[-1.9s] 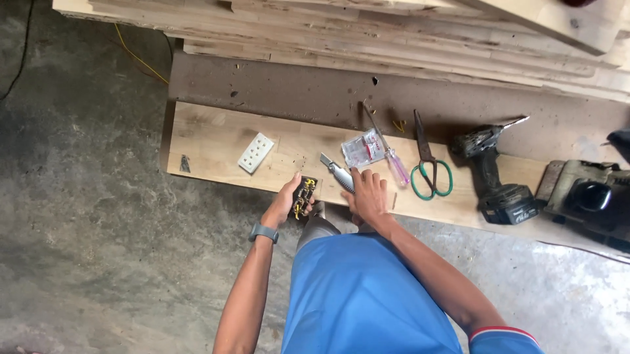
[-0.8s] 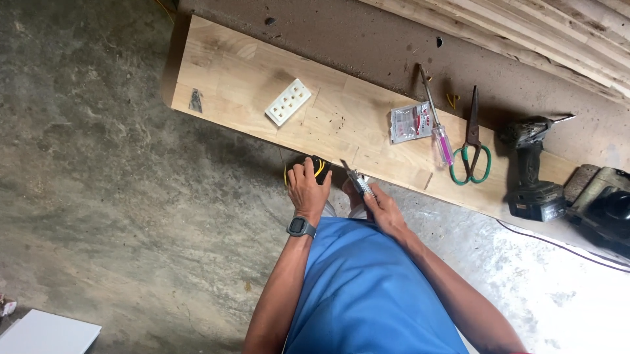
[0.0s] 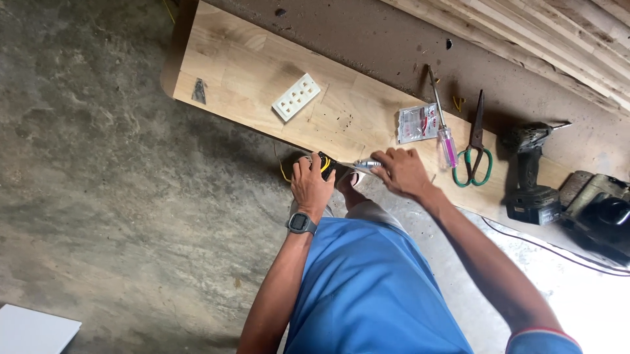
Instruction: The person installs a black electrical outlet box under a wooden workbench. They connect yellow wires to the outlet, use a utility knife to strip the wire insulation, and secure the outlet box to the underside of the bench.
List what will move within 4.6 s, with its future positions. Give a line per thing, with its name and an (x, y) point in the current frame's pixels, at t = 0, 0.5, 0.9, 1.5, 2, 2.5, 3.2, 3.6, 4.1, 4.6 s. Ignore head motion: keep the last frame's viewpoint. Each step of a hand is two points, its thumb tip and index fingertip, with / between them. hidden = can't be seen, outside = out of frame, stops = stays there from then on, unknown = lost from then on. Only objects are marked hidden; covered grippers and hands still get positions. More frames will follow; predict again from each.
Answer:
black electrical outlet box: (321, 164) (323, 163) (323, 160) (327, 161) hidden hidden (321, 158) (322, 158) (314, 187) (330, 213)
silver utility knife: (367, 165) (356, 145) (353, 143) (352, 143) (350, 142) (351, 149) (352, 146) (351, 143) (373, 126) (375, 102)
yellow electrical wire: (282, 172) (282, 170) (282, 171) (283, 168) (282, 164) (284, 162) (285, 160) (283, 161) (294, 176) (302, 196)
left hand: (333, 174)/(315, 155) (332, 172)/(316, 152) (330, 171)/(315, 152) (327, 170)/(319, 156) (323, 166)/(320, 154) (321, 164)/(322, 155) (325, 173)/(317, 150) (325, 172)/(319, 148) (332, 187)/(305, 169) (350, 200)/(310, 196)
right hand: (374, 168)/(374, 158) (360, 148)/(365, 143) (362, 144)/(365, 140) (359, 144)/(356, 137) (359, 144)/(357, 139) (363, 150)/(358, 141) (362, 148)/(359, 141) (362, 147)/(356, 139) (379, 136)/(368, 119) (383, 119)/(380, 95)

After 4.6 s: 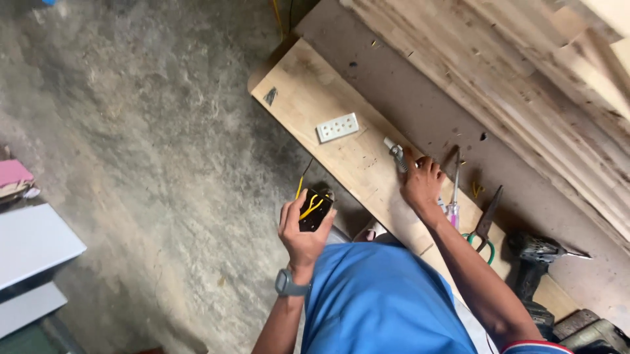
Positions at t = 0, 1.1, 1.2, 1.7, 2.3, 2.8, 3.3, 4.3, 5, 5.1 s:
black electrical outlet box: (314, 211) (370, 214) (371, 217) (381, 228) (390, 234) (394, 215) (370, 191) (362, 184) (368, 192) (371, 195)
silver utility knife: (399, 157) (412, 171) stops
yellow electrical wire: (299, 188) (363, 206) (363, 208) (365, 216) (372, 222) (372, 204) (382, 186) (391, 179) (389, 180) (392, 185)
left hand: (334, 210)/(305, 191) (349, 189)/(357, 178) (350, 193)/(358, 184) (359, 195)/(367, 192) (367, 203)/(374, 198) (399, 223)/(400, 213) (391, 218)/(388, 171) (380, 181)/(391, 163) (370, 166)/(386, 167) (372, 168)/(385, 168)
right hand: (402, 175)/(406, 155) (376, 234)/(378, 251) (380, 236)/(382, 255) (394, 246)/(396, 265) (409, 250)/(410, 269) (396, 208)/(391, 210) (354, 192)/(360, 190) (385, 182)/(386, 180) (394, 196)/(390, 184) (395, 198)/(394, 185)

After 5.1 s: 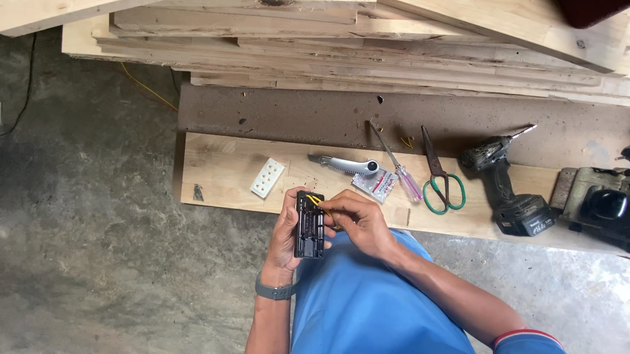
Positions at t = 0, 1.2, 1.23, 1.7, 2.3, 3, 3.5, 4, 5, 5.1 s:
black electrical outlet box: (310, 225) (319, 229) (319, 229) (329, 236) (314, 233) (292, 227) (259, 223) (215, 253) (230, 213) (237, 215)
silver utility knife: (345, 165) (345, 165) (345, 165) (345, 165) (345, 165) (345, 165) (345, 165) (343, 163) (286, 206) (276, 210)
yellow electrical wire: (320, 205) (336, 220) (335, 221) (337, 220) (328, 220) (311, 219) (287, 218) (248, 242) (241, 209) (249, 212)
left hand: (291, 207)/(308, 193) (300, 211)/(330, 199) (300, 212)/(330, 200) (315, 230)/(335, 202) (295, 215)/(325, 202) (269, 211)/(300, 198) (234, 213)/(271, 193) (183, 258)/(214, 223) (219, 196)/(244, 200) (227, 198)/(251, 203)
right hand: (331, 212)/(321, 204) (353, 215)/(349, 201) (354, 215)/(350, 201) (353, 223)/(348, 210) (365, 205)/(363, 192) (416, 189)/(419, 175) (425, 194)/(429, 180) (359, 186)/(355, 168) (296, 218)/(301, 202) (286, 222)/(290, 207)

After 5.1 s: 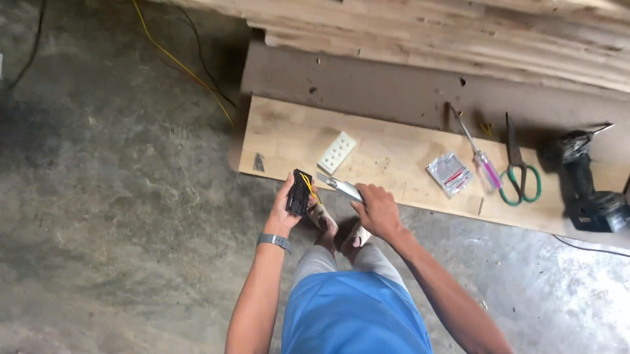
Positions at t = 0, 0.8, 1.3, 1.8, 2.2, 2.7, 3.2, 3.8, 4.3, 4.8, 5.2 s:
black electrical outlet box: (299, 193) (319, 238) (317, 249) (315, 247) (316, 249) (314, 245) (316, 244) (315, 243) (318, 208) (370, 197) (380, 206)
silver utility knife: (346, 190) (397, 246) (386, 258) (380, 255) (366, 242) (367, 241) (366, 239) (409, 157) (397, 150) stops
screwdriver with purple handle: (476, 151) (476, 151) (476, 151) (476, 151) (476, 151) (476, 151) (476, 151) (476, 151) (476, 151) (481, 153) (490, 169)
yellow electrical wire: (312, 191) (304, 211) (318, 243) (317, 238) (329, 241) (328, 240) (330, 241) (329, 234) (329, 197) (370, 195) (378, 207)
left hand: (292, 173)/(313, 182) (335, 250)/(319, 217) (333, 265)/(321, 229) (328, 266)/(322, 227) (312, 229)/(333, 236) (308, 220)/(329, 228) (313, 220)/(332, 227) (309, 221)/(321, 208) (319, 188)/(324, 178) (390, 201)/(362, 177) (399, 197)/(367, 194)
right hand: (354, 204)/(358, 188) (397, 244)/(385, 228) (389, 255)/(375, 238) (386, 253)/(373, 235) (378, 250)/(368, 224) (376, 244)/(365, 222) (373, 237)/(363, 219) (407, 170)/(416, 156) (438, 157)/(464, 146) (489, 157)/(478, 140) (500, 172)/(476, 175)

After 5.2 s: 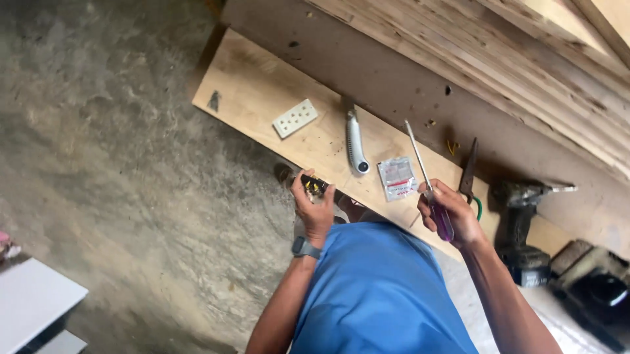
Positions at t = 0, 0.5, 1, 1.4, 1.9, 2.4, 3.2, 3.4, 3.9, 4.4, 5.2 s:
black electrical outlet box: (313, 186) (344, 171) (352, 174) (352, 171) (344, 166) (340, 164) (343, 167) (351, 176) (337, 165) (345, 160) (296, 205)
screwdriver with purple handle: (429, 187) (410, 214) (402, 218) (401, 214) (394, 205) (386, 186) (377, 186) (389, 200) (446, 176) (445, 165) (448, 175)
yellow electrical wire: (311, 187) (313, 165) (317, 164) (316, 163) (313, 162) (309, 163) (312, 163) (312, 167) (304, 168) (306, 168) (313, 194)
left hand: (335, 184)/(305, 171) (359, 167)/(336, 161) (364, 169)/(346, 162) (363, 166)/(347, 158) (358, 162)/(340, 154) (357, 162)/(338, 151) (356, 162)/(338, 150) (360, 171)/(342, 156) (348, 168)/(327, 143) (353, 168)/(338, 148) (313, 220)/(295, 185)
right hand: (437, 193)/(416, 189) (415, 218)/(391, 193) (407, 222)/(382, 197) (407, 220)/(382, 196) (400, 210)/(374, 189) (395, 193)/(374, 174) (366, 182)/(355, 174) (375, 192)/(366, 184) (438, 191)/(451, 160) (433, 180)/(448, 158) (308, 182)/(317, 197)

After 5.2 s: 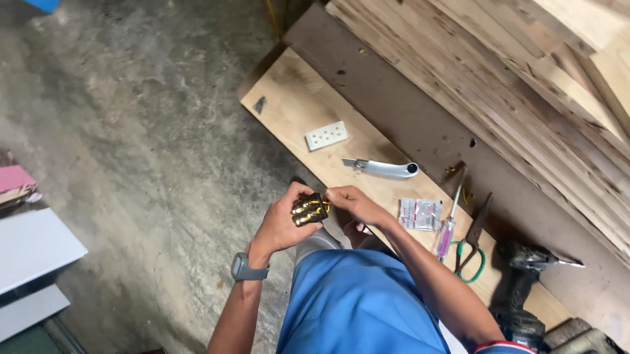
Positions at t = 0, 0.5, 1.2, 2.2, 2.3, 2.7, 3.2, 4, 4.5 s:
black electrical outlet box: (309, 209) (308, 192) (300, 210) (266, 207) (262, 220) (273, 263) (296, 341) (287, 324) (300, 316)
yellow electrical wire: (326, 204) (327, 186) (320, 186) (247, 181) (250, 196) (259, 223) (284, 280) (168, 217) (163, 202)
left hand: (320, 227)/(312, 192) (311, 210)/(306, 184) (306, 185)/(308, 194) (248, 193)/(254, 190) (249, 202)/(256, 199) (262, 240)/(268, 237) (280, 289)/(286, 282) (151, 210)/(153, 199) (149, 192)/(151, 190)
right hand: (324, 192)/(328, 208) (318, 200)/(318, 194) (317, 196)/(304, 171) (253, 251)/(280, 213) (244, 253)/(274, 220) (264, 282)/(285, 270) outside/(309, 348) (287, 341)/(300, 328) (299, 332)/(314, 322)

